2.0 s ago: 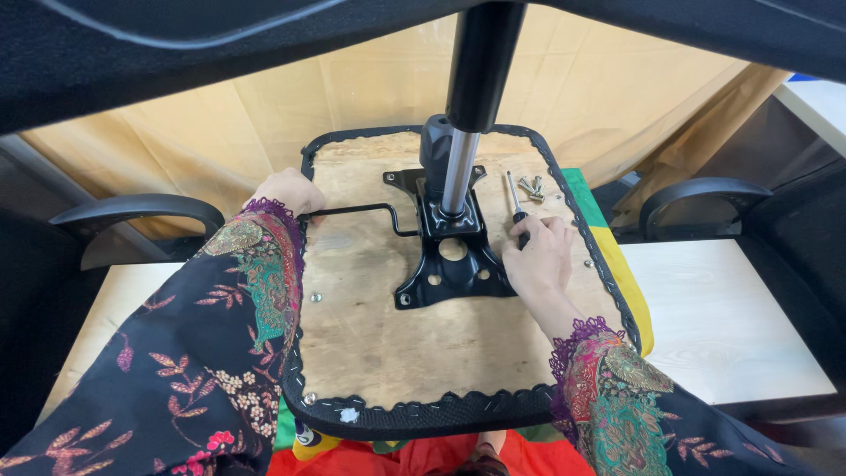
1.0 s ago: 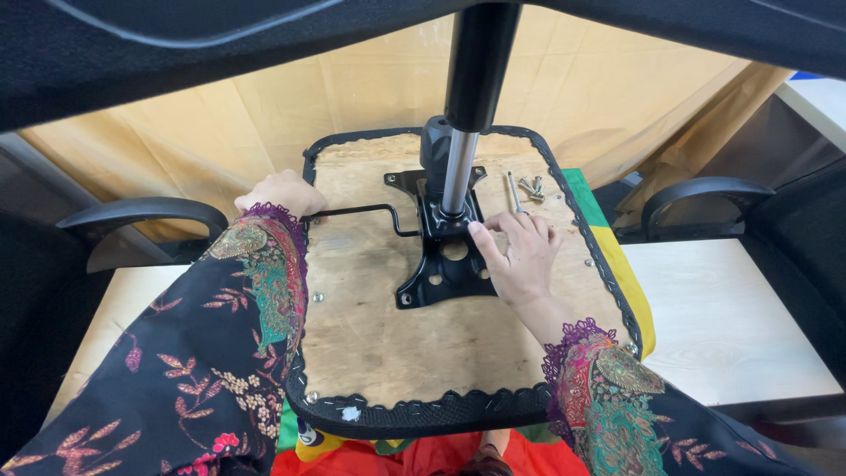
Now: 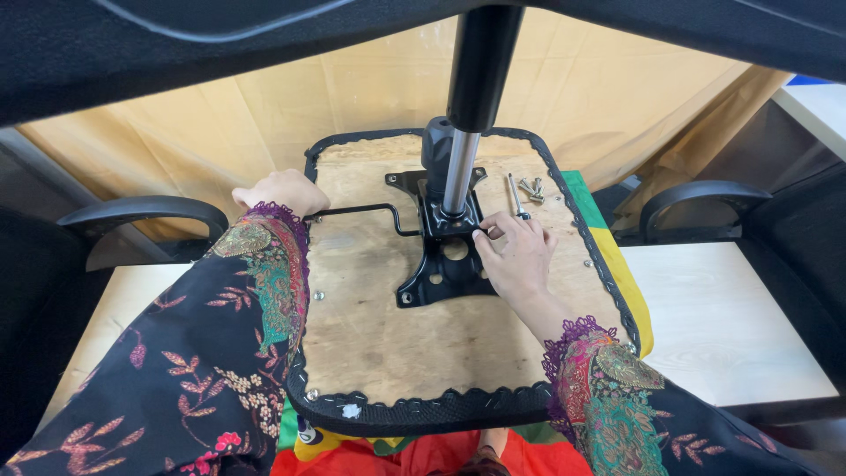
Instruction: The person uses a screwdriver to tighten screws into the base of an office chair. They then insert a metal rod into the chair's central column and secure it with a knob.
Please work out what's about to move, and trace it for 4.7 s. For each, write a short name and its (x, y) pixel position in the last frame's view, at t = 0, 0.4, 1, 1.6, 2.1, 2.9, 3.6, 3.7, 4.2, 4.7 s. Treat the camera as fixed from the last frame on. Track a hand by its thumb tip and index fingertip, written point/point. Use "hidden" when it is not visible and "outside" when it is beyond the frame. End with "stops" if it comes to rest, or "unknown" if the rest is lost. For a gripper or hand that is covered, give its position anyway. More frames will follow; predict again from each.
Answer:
black bent metal lever rod: (365, 208) (361, 204) (362, 203) (358, 203) (358, 203) (364, 208) (345, 213) (342, 215) (348, 211) (361, 210)
left hand: (316, 214)/(311, 215) (319, 214)/(309, 213) (321, 210)/(306, 208) (321, 203)/(300, 201) (310, 133)/(311, 152) (318, 183)/(312, 186) (305, 188)/(300, 187) (311, 188)/(301, 192) (307, 189)/(304, 186) (298, 192)/(302, 188)
right hand: (476, 236)/(484, 232) (487, 210)/(484, 200) (449, 172)/(461, 155) (445, 171)/(456, 161) (447, 168)/(458, 159) (394, 174)/(398, 175) (327, 205)/(337, 208) (324, 209)/(328, 209) (323, 205)/(326, 208) (323, 204)/(328, 201)

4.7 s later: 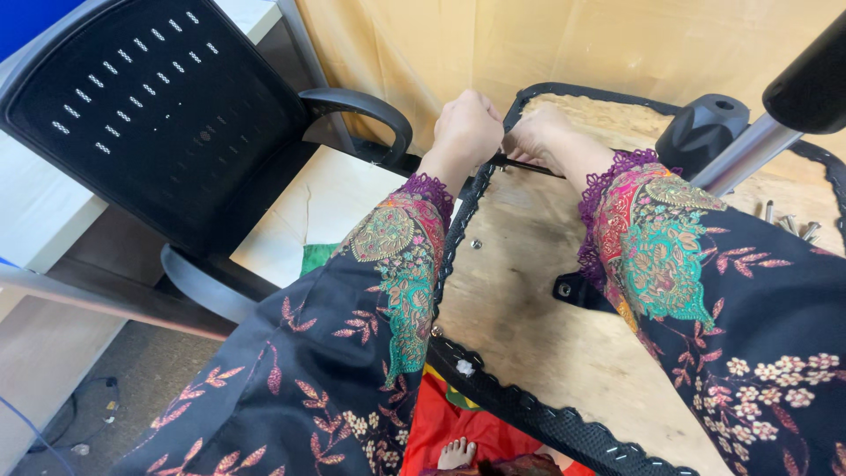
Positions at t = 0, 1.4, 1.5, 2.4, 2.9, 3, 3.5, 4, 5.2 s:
right hand: (501, 149)/(506, 148) (505, 133)/(506, 130) (510, 154)/(532, 138) (497, 144)/(497, 142) (497, 147)/(498, 141) (498, 144)/(503, 143) (498, 143)/(507, 138) (504, 151)/(501, 142) (505, 141)/(505, 134)

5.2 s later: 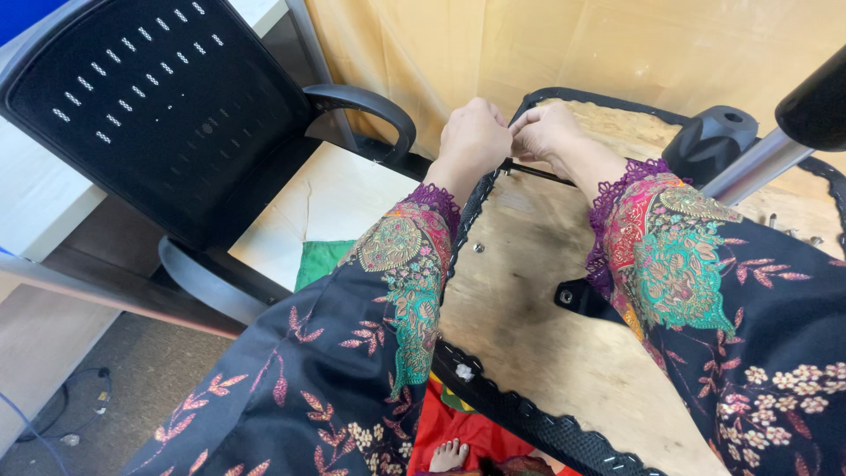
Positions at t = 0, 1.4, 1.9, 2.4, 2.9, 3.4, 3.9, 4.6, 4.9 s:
left hand: (503, 132)/(497, 127) (506, 124)/(498, 124) (497, 130)/(497, 125) (499, 128)/(498, 123) (499, 127)/(498, 124) (498, 129)/(498, 125) (506, 131)/(496, 128) (502, 139)/(490, 130) (508, 156)/(499, 135)
right hand: (510, 146)/(510, 139) (507, 159)/(518, 157) (508, 150)/(518, 155) (506, 153)/(514, 149) (498, 153)/(503, 149) (513, 153)/(512, 152) (507, 157)/(511, 159) (536, 117)/(533, 117) (564, 117)/(564, 115)

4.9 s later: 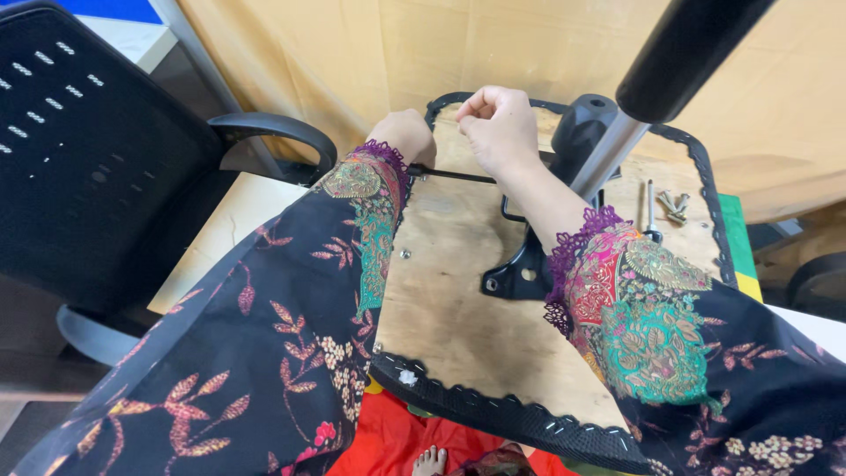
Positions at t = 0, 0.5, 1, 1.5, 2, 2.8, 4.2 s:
left hand: (426, 166)/(415, 147) (421, 159)/(418, 150) (418, 158)/(417, 147) (460, 447)/(460, 420) (463, 438)/(461, 413) (453, 415)/(448, 393) (424, 160)/(413, 138)
right hand: (465, 124)/(465, 123) (495, 134)/(493, 133) (525, 153)/(523, 150) (516, 165)/(513, 163) (512, 170)/(509, 167) (513, 169)/(510, 168) (519, 170)/(517, 167)

